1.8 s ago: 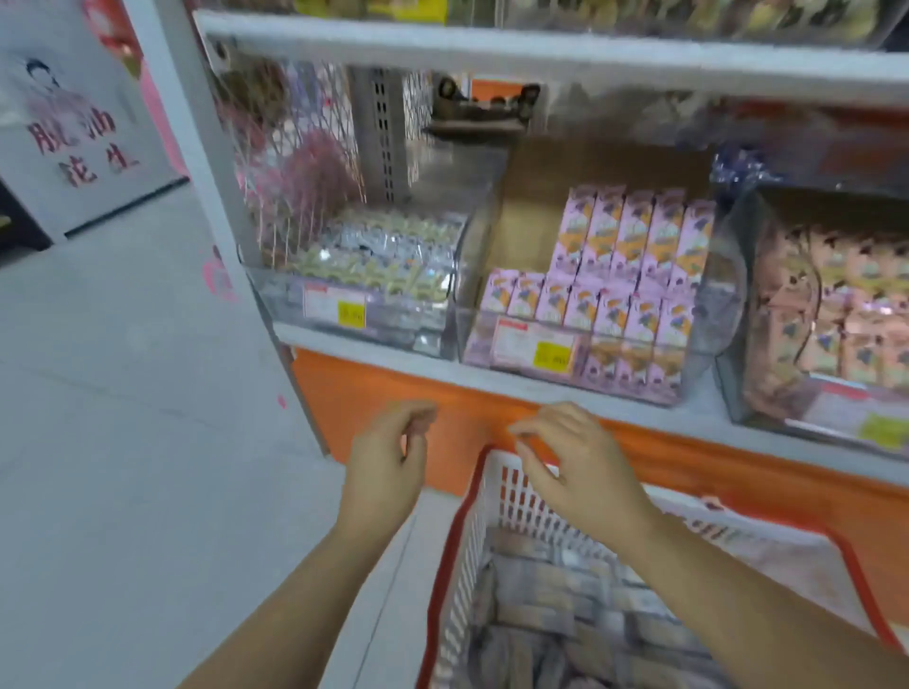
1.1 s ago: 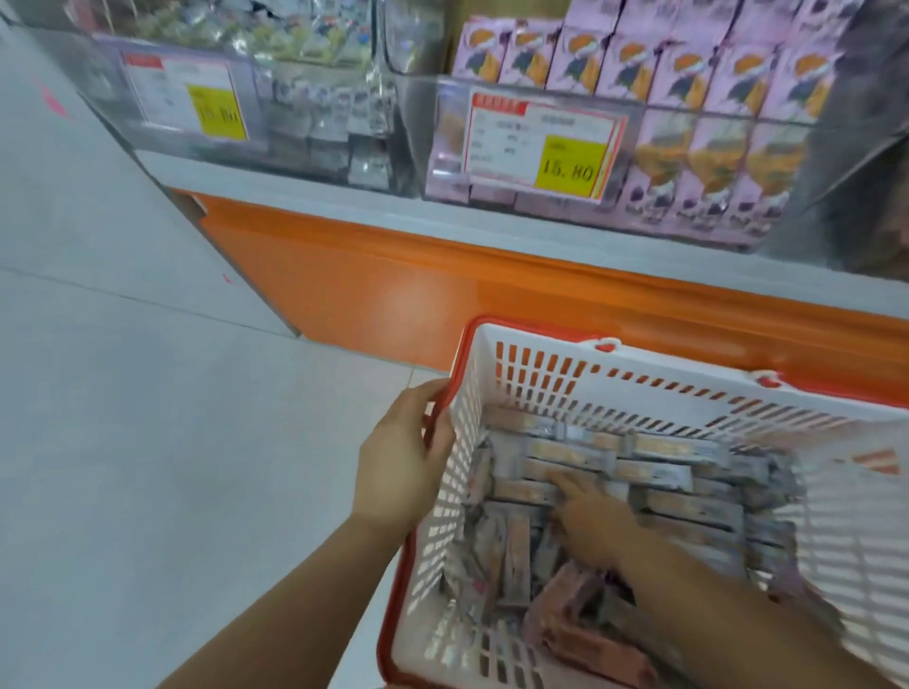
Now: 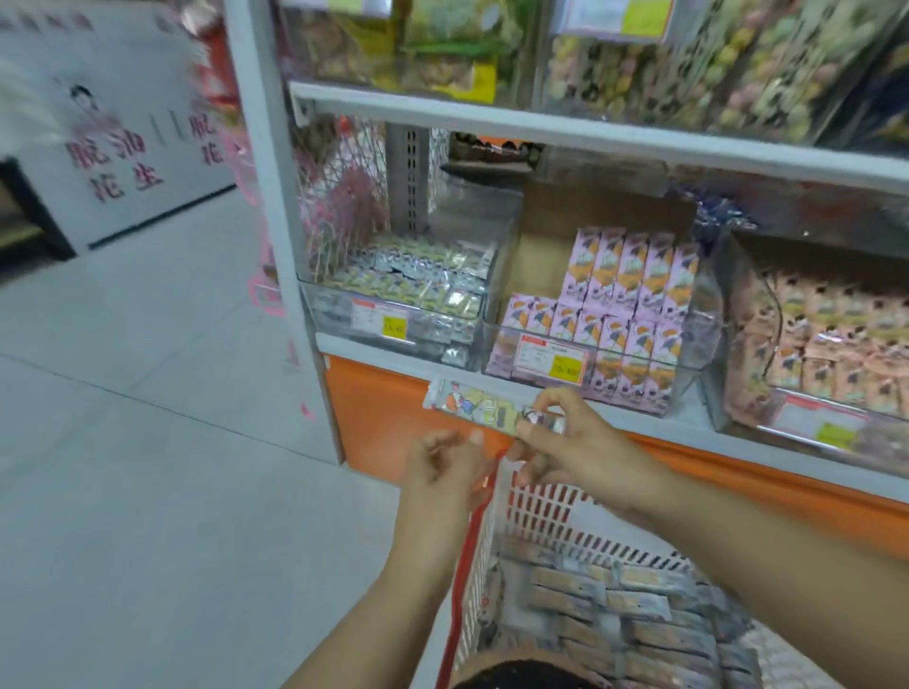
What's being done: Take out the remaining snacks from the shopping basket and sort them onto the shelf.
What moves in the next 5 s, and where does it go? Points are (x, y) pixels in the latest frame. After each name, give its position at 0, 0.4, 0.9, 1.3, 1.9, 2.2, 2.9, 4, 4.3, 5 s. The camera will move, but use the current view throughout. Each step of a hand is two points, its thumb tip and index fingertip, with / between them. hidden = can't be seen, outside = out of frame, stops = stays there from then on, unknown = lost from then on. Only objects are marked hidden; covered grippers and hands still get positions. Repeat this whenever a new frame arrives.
silver-green snack packet: (491, 409) (422, 317) (453, 237) (475, 249) stops
silver-green snack packet: hidden hidden hidden hidden hidden (558, 561) (555, 576) (445, 401) (409, 288) (455, 243)
left hand: (479, 428)/(464, 428) (409, 311)/(405, 308) (448, 231)/(439, 233) (470, 249)/(463, 244) (458, 404)/(475, 388) (484, 509)/(494, 487) (486, 503)/(495, 485) (441, 402)/(436, 401) (407, 288)/(395, 288) (451, 234)/(445, 241)
right hand: (512, 424)/(525, 418) (504, 311)/(489, 270) (492, 294)/(472, 254) (488, 294)/(468, 256) (522, 398)/(509, 391) (572, 548)/(560, 543) (592, 594)/(576, 593) (449, 409)/(464, 426) (488, 303)/(479, 267) (475, 305)/(469, 261)

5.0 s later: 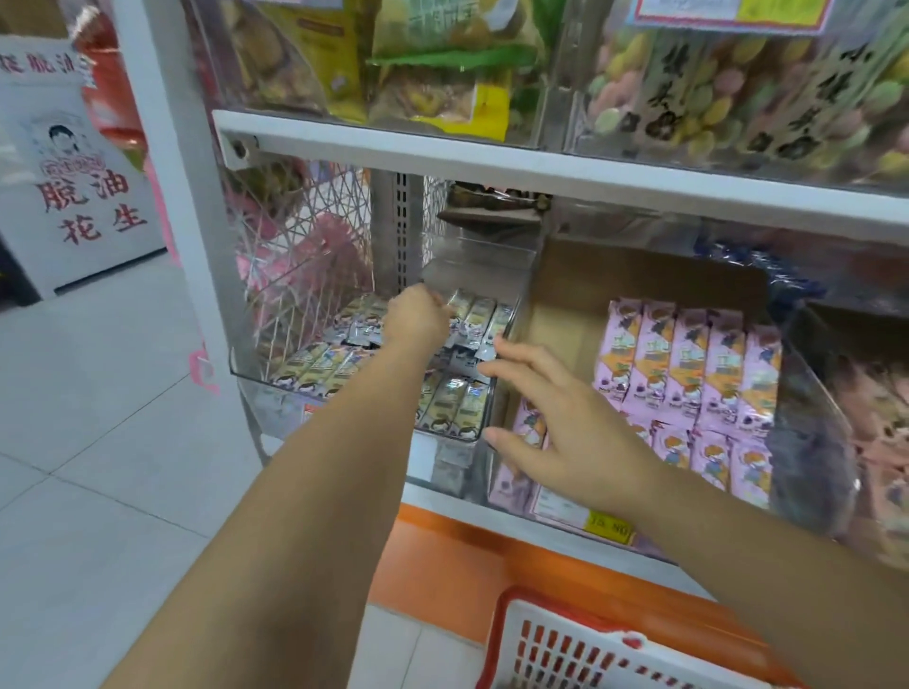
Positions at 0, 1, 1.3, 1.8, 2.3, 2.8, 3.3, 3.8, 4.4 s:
silver-green snack packet: outside outside outside outside outside (504, 576) (383, 305) (429, 306) (422, 318)
left hand: (448, 304)/(439, 311) (468, 680)/(489, 652) (477, 680)/(488, 661) (479, 681)/(487, 670) outside/(498, 688) outside/(491, 645) (385, 330)/(362, 298) (423, 315)/(420, 300) (447, 393)/(470, 372)
right hand: (478, 425)/(469, 357) outside outside outside outside (510, 621)/(501, 546) (509, 433)/(490, 364) (505, 432)/(481, 362) (520, 423)/(491, 373)

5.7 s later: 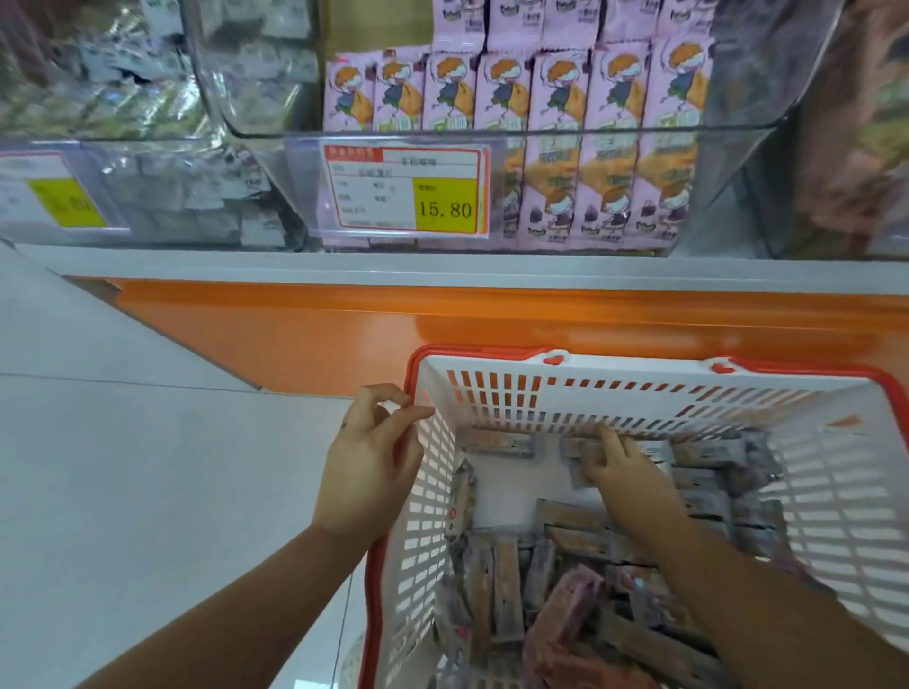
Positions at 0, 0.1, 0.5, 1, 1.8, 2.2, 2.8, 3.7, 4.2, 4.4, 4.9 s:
silver-green snack packet: (589, 450) (588, 450) (565, 458) (419, 510) hidden outside outside outside stops
silver-green snack packet: hidden hidden hidden hidden hidden hidden hidden (464, 615) (464, 615) (475, 616) (345, 601)
left hand: (414, 431)/(426, 410) (413, 433)/(427, 413) (416, 427)/(428, 406) (349, 467)/(375, 407) unknown
right hand: (613, 478)/(588, 455) (615, 479)/(592, 459) (572, 468)/(556, 449) (436, 461)/(469, 467) unknown

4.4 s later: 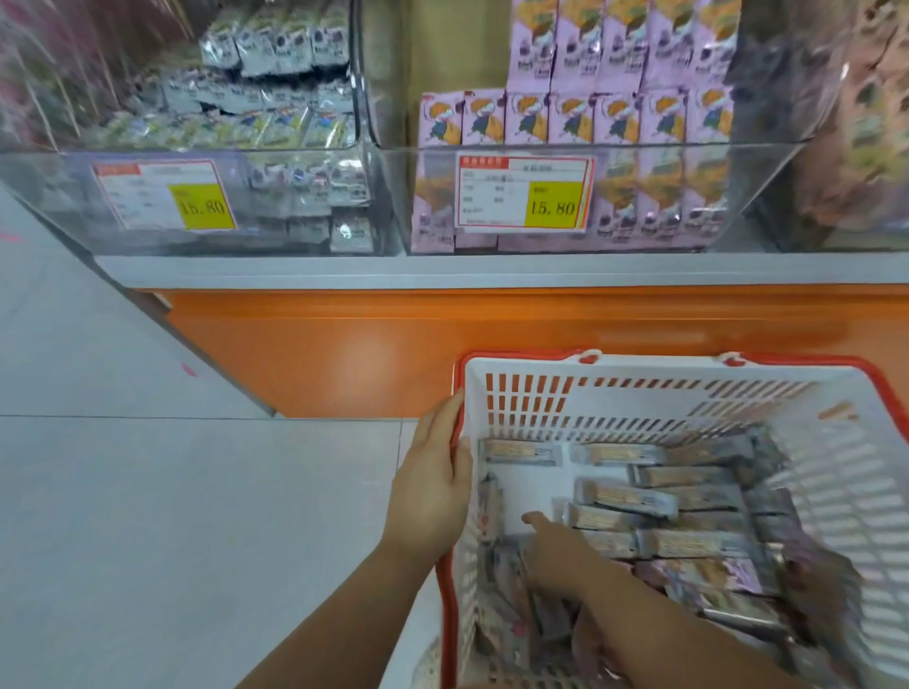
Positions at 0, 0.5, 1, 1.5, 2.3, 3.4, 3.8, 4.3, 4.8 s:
silver-green snack packet: (548, 604) (537, 516) hidden outside outside (186, 28) (190, 39) stops
silver-green snack packet: hidden hidden hidden hidden hidden (512, 576) (532, 512) (426, 386) outside
left hand: (471, 429)/(473, 383) (464, 434)/(465, 376) (276, 457)/(226, 297) outside (191, 43)/(183, 12) (466, 434)/(466, 384) (469, 439)/(467, 384) (345, 446)/(328, 393) outside
right hand: (525, 568)/(522, 513) (545, 479)/(503, 422) (364, 337)/(287, 236) (320, 30)/outside (316, 25)/(301, 33) (502, 570)/(516, 550) (529, 490)/(536, 482) (455, 396)/(394, 344) (68, 432)/outside

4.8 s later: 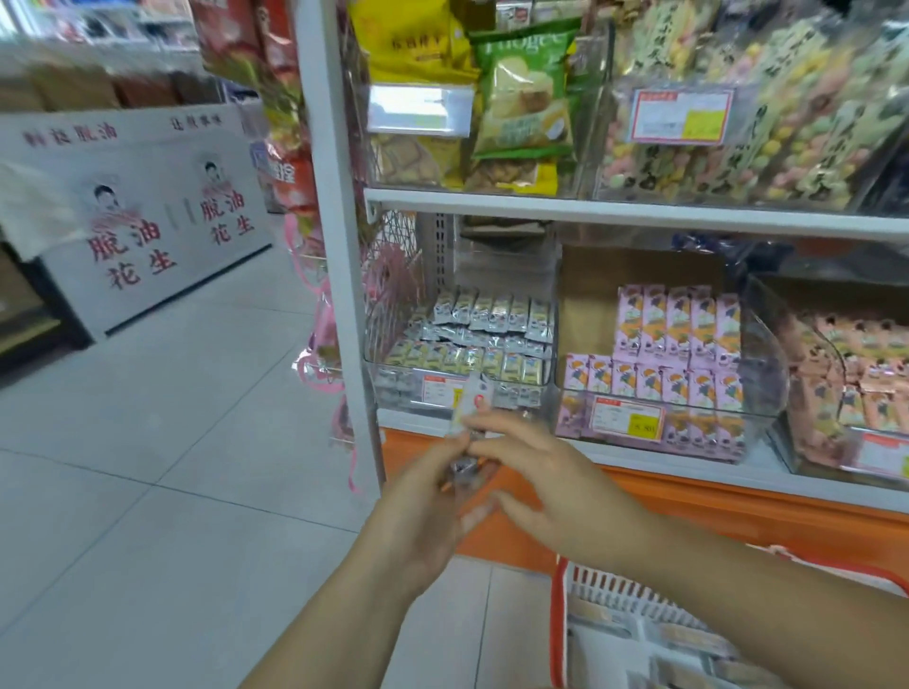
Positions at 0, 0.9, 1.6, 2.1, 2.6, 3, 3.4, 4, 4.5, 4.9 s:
silver-green snack packet: (470, 423) (424, 292) (425, 300) stops
silver-green snack packet: (573, 660) (573, 660) (573, 660) (573, 660) (573, 656) (580, 629) (607, 544) (451, 351) (411, 290) (409, 290)
left hand: (471, 434)/(487, 430) (420, 294)/(415, 274) (449, 294)/(454, 270) (582, 543)/(583, 506) (561, 563)/(585, 530) (560, 567)/(585, 530) (596, 545)/(606, 510) (434, 366)/(438, 338) (399, 302)/(408, 302) (414, 305)/(415, 295)
right hand: (491, 486)/(452, 445) (534, 351)/(523, 316) (547, 351)/(535, 331) (632, 614)/(626, 612) (568, 665)/(593, 647) (586, 658)/(589, 661) (634, 548)/(603, 532) (534, 351)/(527, 317) (510, 321)/(515, 324) (518, 318)/(514, 321)

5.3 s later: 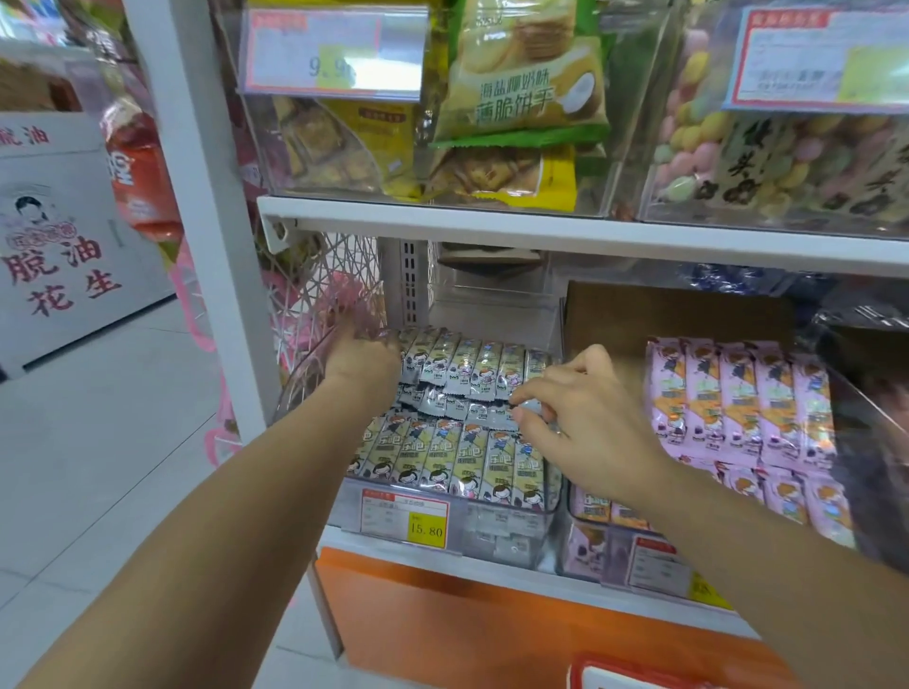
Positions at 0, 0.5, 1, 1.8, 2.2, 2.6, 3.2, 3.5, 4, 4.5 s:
left hand: (376, 362)/(394, 324) (444, 400)/(440, 341) (475, 391)/(447, 340) (495, 400)/(513, 347) (502, 413)/(525, 349) (517, 561)/(542, 522) outside outside outside outside
right hand: (514, 401)/(503, 395) (516, 399)/(503, 395) (519, 397)/(501, 392) (527, 390)/(508, 397) (523, 388)/(507, 396) (686, 646)/(654, 624) outside outside outside outside

